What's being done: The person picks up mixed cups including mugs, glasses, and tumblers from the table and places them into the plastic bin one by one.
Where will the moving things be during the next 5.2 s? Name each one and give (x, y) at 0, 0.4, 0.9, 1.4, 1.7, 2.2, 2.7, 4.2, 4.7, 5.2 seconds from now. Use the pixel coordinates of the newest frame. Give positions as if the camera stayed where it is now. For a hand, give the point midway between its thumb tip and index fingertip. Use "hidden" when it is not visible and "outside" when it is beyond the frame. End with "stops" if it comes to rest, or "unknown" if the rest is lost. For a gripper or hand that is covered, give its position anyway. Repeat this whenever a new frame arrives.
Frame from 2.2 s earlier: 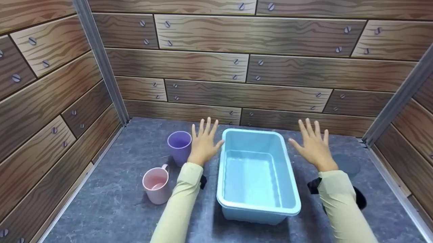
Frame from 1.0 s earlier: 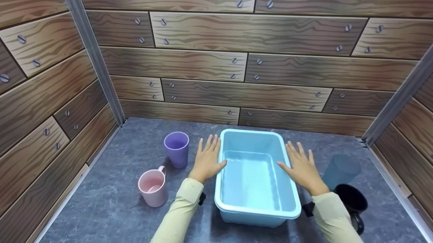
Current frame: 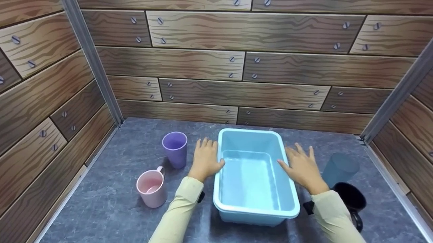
black mug: (350, 200) (350, 200) (350, 200) (350, 200) (350, 200) (350, 200) (350, 200) (335, 200) (327, 198) (320, 196)
right hand: (285, 157) (286, 158) (294, 159) (325, 160) (342, 171) (347, 183) (347, 182) (343, 190) (335, 187) (328, 184)

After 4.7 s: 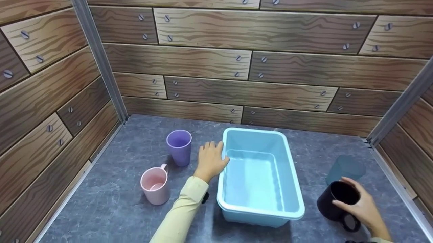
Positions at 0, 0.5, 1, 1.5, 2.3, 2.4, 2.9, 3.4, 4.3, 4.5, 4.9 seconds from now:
black mug: (338, 201) (331, 198) (322, 192) stops
right hand: (340, 190) (333, 186) (323, 180) (321, 179) (323, 180) (323, 180) (327, 181) (329, 188) (330, 201) (329, 201) (335, 204)

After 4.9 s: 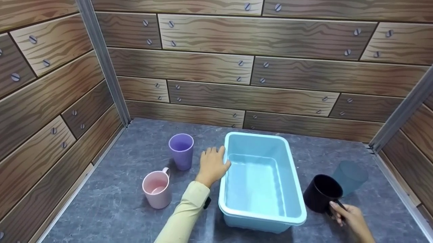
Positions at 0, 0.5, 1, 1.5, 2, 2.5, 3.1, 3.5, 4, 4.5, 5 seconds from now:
right hand: (337, 210) (342, 210) (337, 206) (335, 206) (344, 210) (345, 209) (346, 210) (345, 210) (347, 208) (348, 205) (345, 203)

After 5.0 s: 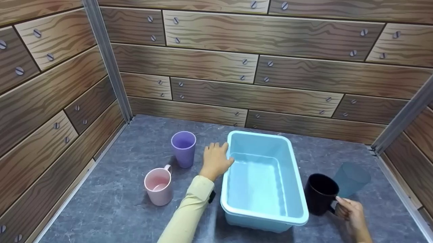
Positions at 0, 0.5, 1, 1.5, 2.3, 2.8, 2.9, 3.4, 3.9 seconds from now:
black mug: (321, 194) (323, 190) (325, 186) (326, 182) (326, 179) (326, 176) (326, 174) (326, 170) (328, 168)
right hand: (347, 204) (349, 202) (352, 200) (355, 197) (356, 193) (356, 189) (356, 188) (357, 183) (358, 183)

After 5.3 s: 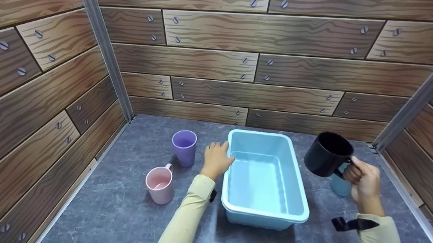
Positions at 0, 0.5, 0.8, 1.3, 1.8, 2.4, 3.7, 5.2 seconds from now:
black mug: (329, 155) (329, 153) (330, 153) (329, 148) (328, 147) (315, 143) (284, 139) (274, 139)
right hand: (360, 169) (360, 167) (362, 166) (360, 159) (357, 155) (344, 151) (311, 143) (298, 142)

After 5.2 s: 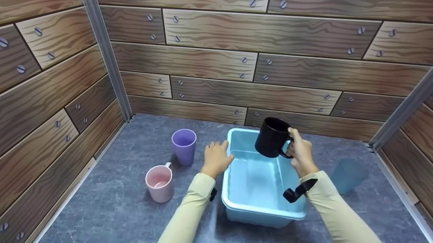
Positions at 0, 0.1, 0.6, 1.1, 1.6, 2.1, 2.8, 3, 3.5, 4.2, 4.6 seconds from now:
black mug: (273, 138) (273, 138) (270, 138) (265, 140) (261, 142) (258, 143) (253, 145) (252, 147) (250, 149) (247, 152) (245, 155)
right hand: (297, 140) (296, 140) (293, 140) (288, 141) (280, 141) (277, 144) (270, 146) (268, 147) (265, 150) (259, 154) (256, 157)

